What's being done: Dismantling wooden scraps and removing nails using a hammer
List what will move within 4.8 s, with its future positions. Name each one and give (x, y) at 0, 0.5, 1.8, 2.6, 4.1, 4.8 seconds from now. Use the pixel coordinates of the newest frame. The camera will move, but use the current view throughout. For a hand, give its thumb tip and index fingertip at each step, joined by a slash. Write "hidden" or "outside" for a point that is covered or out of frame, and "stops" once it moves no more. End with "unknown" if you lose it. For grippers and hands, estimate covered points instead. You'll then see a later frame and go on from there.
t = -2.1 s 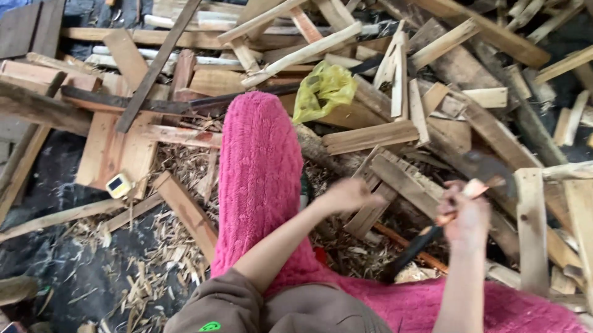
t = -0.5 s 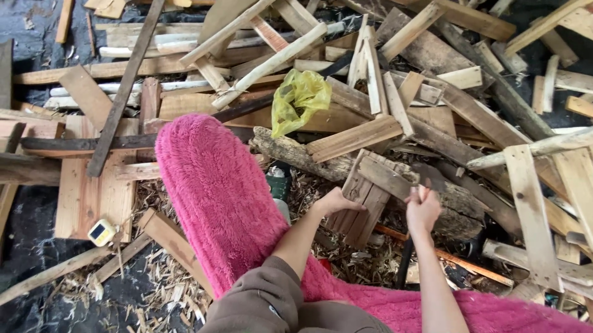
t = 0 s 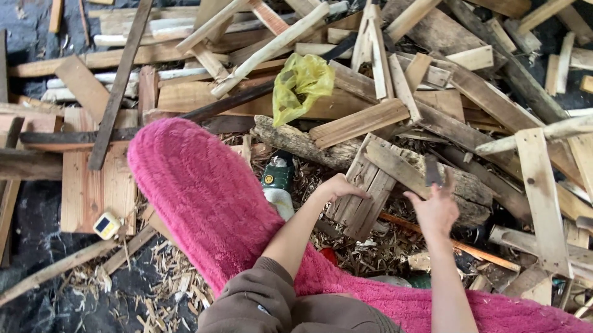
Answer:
claw hammer with black and orange handle: (435, 202) (436, 196) (426, 190) (430, 188) (432, 193) (417, 194)
wooden slat panel with nailed cross board: (368, 187) (372, 184) (394, 186) (388, 192) (389, 185) (388, 190)
left hand: (369, 196)/(359, 188) (370, 196)/(360, 189) (391, 196)/(381, 193) (385, 203)/(376, 199) (391, 193)/(379, 189) (388, 198)/(377, 191)
right hand: (404, 186)/(444, 172) (418, 186)/(449, 169) (431, 135)/(435, 143) (407, 145)/(411, 165) (425, 149)/(424, 143) (399, 151)/(404, 165)

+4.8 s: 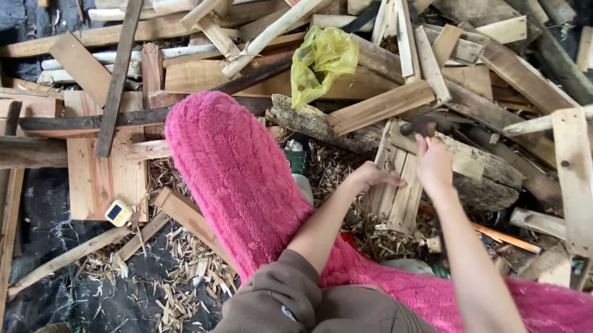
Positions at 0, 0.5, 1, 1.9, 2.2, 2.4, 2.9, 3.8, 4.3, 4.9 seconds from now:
claw hammer with black and orange handle: (433, 180) (428, 174) (497, 217) (466, 236) (472, 233) (472, 234) (471, 255) stops
wooden slat panel with nailed cross board: (400, 176) (401, 177) (402, 175) (420, 173) (421, 172) (417, 181) (391, 183) (393, 187) (390, 187) (392, 181)
left hand: (402, 185)/(388, 177) (404, 185)/(388, 176) (407, 180)/(395, 179) (410, 167)/(400, 159) (415, 161)/(401, 162) (419, 184)/(402, 176) (390, 174)/(378, 173) (393, 182)/(381, 180) (397, 186)/(387, 178) (371, 164)/(369, 184)
right hand: (416, 136)/(420, 150) (414, 138)/(423, 149) (520, 169)/(500, 188) (481, 197)/(482, 206) (506, 194)/(506, 202) (449, 174)/(436, 189) (406, 195)/(398, 199) (385, 194)/(396, 193) (383, 191)/(390, 196) (377, 192)/(383, 194)

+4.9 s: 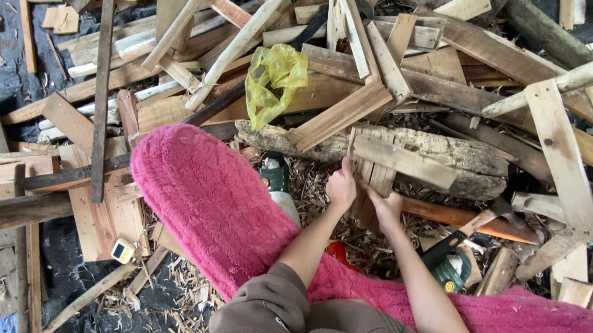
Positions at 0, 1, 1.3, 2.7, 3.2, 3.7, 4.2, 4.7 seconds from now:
wooden slat panel with nailed cross board: (375, 174) (402, 181) (370, 189) (414, 250) (392, 220) (379, 204) (384, 146) (319, 151)
left hand: (348, 160)/(354, 180) (386, 217)/(388, 188) (364, 214)/(359, 197) (376, 248)/(390, 224) (359, 202)/(364, 188) (355, 190)/(357, 181) (280, 193)/(278, 144) (309, 183)/(324, 156)
right hand: (361, 188)/(369, 188) (397, 210)/(404, 203) (488, 209)/(474, 177) (518, 274)/(495, 218) (495, 260)/(446, 234) (422, 299)/(424, 236) (433, 245)/(445, 211) (372, 238)/(382, 188)

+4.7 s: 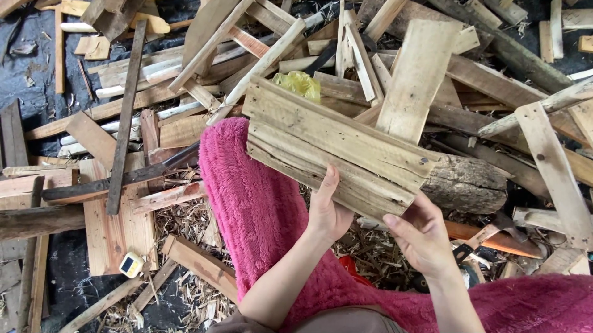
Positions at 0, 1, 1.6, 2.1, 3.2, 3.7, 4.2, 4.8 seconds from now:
wooden slat panel with nailed cross board: (341, 148) (340, 142) (345, 144) (364, 154) (386, 145) (398, 192) (405, 215) (408, 216)
left hand: (333, 173)/(343, 157) (352, 170)/(332, 157) (357, 165)/(344, 154) (354, 160)/(352, 158) (414, 170)/(403, 176) (382, 184)/(368, 187) (404, 234)/(395, 219) (407, 234)/(397, 220)
right hand: (389, 223)/(397, 179) (416, 191)/(405, 190) (422, 179)/(408, 199) (414, 192)/(407, 190) (438, 180)/(451, 161) (460, 187)/(453, 162) (453, 185)/(440, 171) (457, 187)/(439, 169)

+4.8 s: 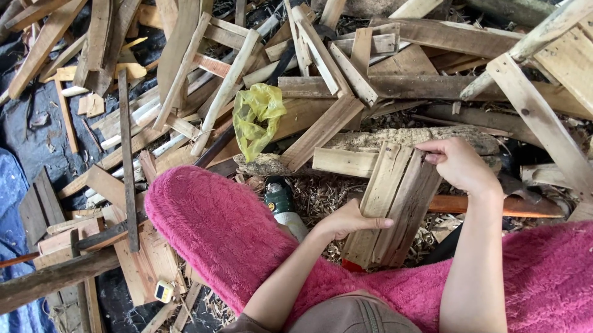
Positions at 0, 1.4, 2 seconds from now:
claw hammer with black and orange handle: (454, 239) (454, 239) (478, 242)
wooden slat panel with nailed cross board: (394, 205) (378, 186) (386, 192)
left hand: (389, 227)/(388, 209) (381, 200)/(367, 195) (389, 202)/(385, 196)
right hand: (440, 164)/(418, 147) (487, 156)/(490, 144) (477, 235)/(492, 225)

